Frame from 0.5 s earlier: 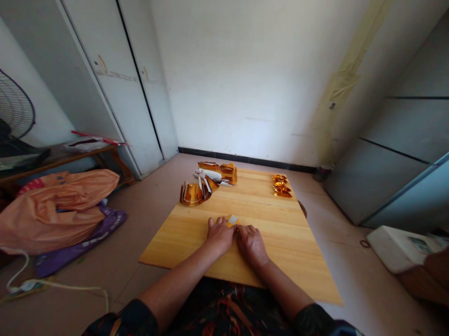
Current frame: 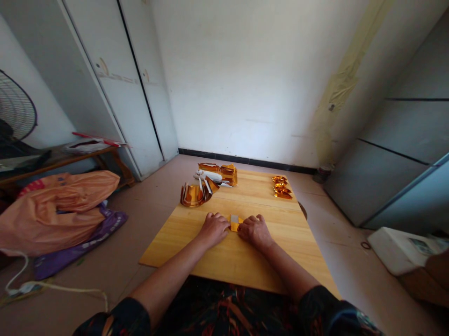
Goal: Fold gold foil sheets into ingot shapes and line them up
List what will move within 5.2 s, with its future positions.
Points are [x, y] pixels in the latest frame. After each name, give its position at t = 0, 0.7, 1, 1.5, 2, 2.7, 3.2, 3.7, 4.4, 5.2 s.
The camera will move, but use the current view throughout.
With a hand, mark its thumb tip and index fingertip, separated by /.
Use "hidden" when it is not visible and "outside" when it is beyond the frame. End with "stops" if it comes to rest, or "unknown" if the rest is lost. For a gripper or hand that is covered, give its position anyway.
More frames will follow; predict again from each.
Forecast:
left hand: [227, 231]/[232, 228] [230, 222]/[231, 223] [228, 218]/[232, 218] [227, 217]/[231, 214] [228, 216]/[231, 214] [230, 218]/[233, 219] [228, 218]/[233, 218] [229, 218]/[232, 217] [229, 218]/[232, 217] [232, 217]/[232, 222]
right hand: [240, 230]/[241, 231] [242, 223]/[242, 226] [245, 219]/[244, 219] [246, 216]/[244, 218] [245, 217]/[243, 217] [243, 218]/[241, 217] [242, 217]/[241, 218] [232, 219]/[240, 215] [243, 221]/[242, 219] [248, 218]/[244, 218]

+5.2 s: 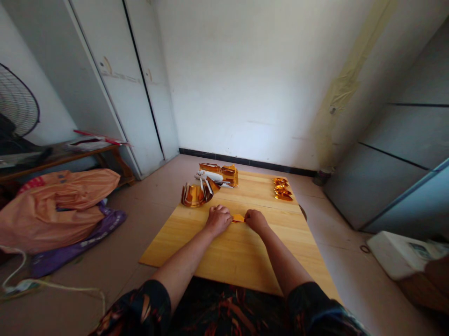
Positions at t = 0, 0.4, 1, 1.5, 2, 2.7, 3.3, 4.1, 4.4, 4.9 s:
left hand: [232, 218]/[232, 223] [232, 217]/[231, 222] [232, 218]/[233, 217] stops
right hand: [249, 219]/[244, 219] [239, 219]/[239, 220] [240, 218]/[241, 221] [241, 217]/[241, 220] [239, 218]/[240, 219] [241, 217]/[240, 221] [240, 216]/[240, 221] [242, 217]/[240, 219] [242, 216]/[242, 220] [241, 220]/[240, 219]

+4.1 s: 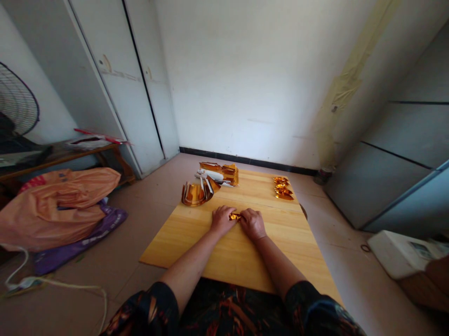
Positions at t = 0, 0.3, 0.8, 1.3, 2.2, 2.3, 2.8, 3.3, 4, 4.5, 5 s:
gold foil sheet: [235, 217] [237, 218] [237, 217] [238, 217] [241, 216] [242, 216] [272, 208] [287, 200] stops
left hand: [237, 219]/[236, 210] [234, 216]/[236, 215] [234, 217]/[235, 213] [233, 220]/[236, 212] [235, 218]/[237, 212] [236, 218]/[237, 212] [245, 220]/[244, 208] [243, 222]/[244, 212] [244, 224]/[244, 214] [240, 221]/[244, 214] [202, 203]/[203, 201]
right hand: [242, 216]/[241, 218] [242, 215]/[242, 219] [241, 219]/[240, 218] [244, 222]/[240, 215] [251, 218]/[248, 217] [251, 218]/[248, 217] [279, 207]/[278, 209] [294, 202]/[293, 205] [293, 201]/[292, 202] [276, 212]/[274, 215] [232, 225]/[232, 230]

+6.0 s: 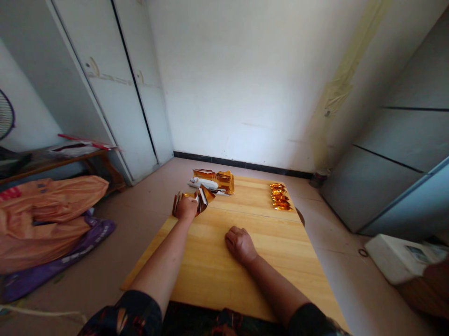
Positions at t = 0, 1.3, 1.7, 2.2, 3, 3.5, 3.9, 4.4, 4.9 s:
gold foil sheet: [191, 198] [192, 199] [230, 220] [236, 226] [238, 242] [236, 251] [237, 246] [239, 232] [236, 229]
left hand: [194, 202]/[197, 204] [197, 201]/[197, 205] [225, 227]/[225, 232] [230, 224]/[227, 227] [230, 260]/[233, 250] [224, 250]/[235, 239] [229, 259]/[239, 250] [229, 235]/[233, 230] [227, 234]/[228, 215]
right hand: [228, 237]/[229, 243] [228, 238]/[228, 243] [242, 231]/[244, 213] [246, 230]/[248, 218] [244, 224]/[237, 217] [237, 225]/[231, 219] [244, 224]/[241, 220] [249, 237]/[243, 236] unknown

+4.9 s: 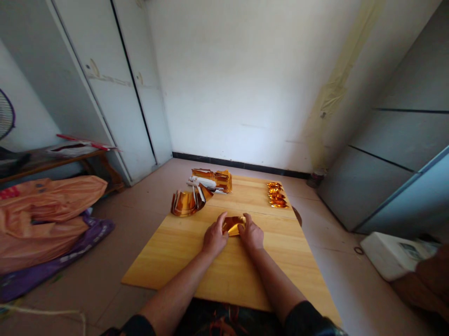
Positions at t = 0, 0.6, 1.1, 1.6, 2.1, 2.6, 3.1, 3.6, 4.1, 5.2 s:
left hand: [225, 231]/[226, 213] [225, 228]/[225, 216] [226, 243]/[229, 240] [227, 229]/[228, 235] [228, 221]/[227, 215] [228, 221]/[227, 218] [227, 221]/[228, 218] [227, 220]/[227, 218] [227, 222]/[227, 222] [231, 231]/[232, 222]

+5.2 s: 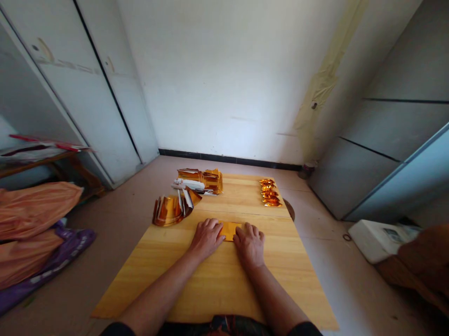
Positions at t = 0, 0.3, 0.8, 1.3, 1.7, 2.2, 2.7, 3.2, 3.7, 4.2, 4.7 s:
left hand: [223, 236]/[224, 226] [224, 234]/[224, 223] [226, 232]/[226, 222] [224, 237]/[224, 226] [224, 238]/[225, 227] [223, 237]/[223, 224] [227, 237]/[232, 238] [225, 236]/[230, 233] stops
right hand: [237, 235]/[237, 232] [237, 232]/[236, 227] [238, 230]/[238, 224] [237, 236]/[236, 227] [238, 237]/[237, 229] [238, 237]/[238, 228] [239, 236]/[238, 228] [230, 233]/[233, 225] [242, 232]/[239, 225] [231, 233]/[239, 222] [232, 240]/[229, 234]

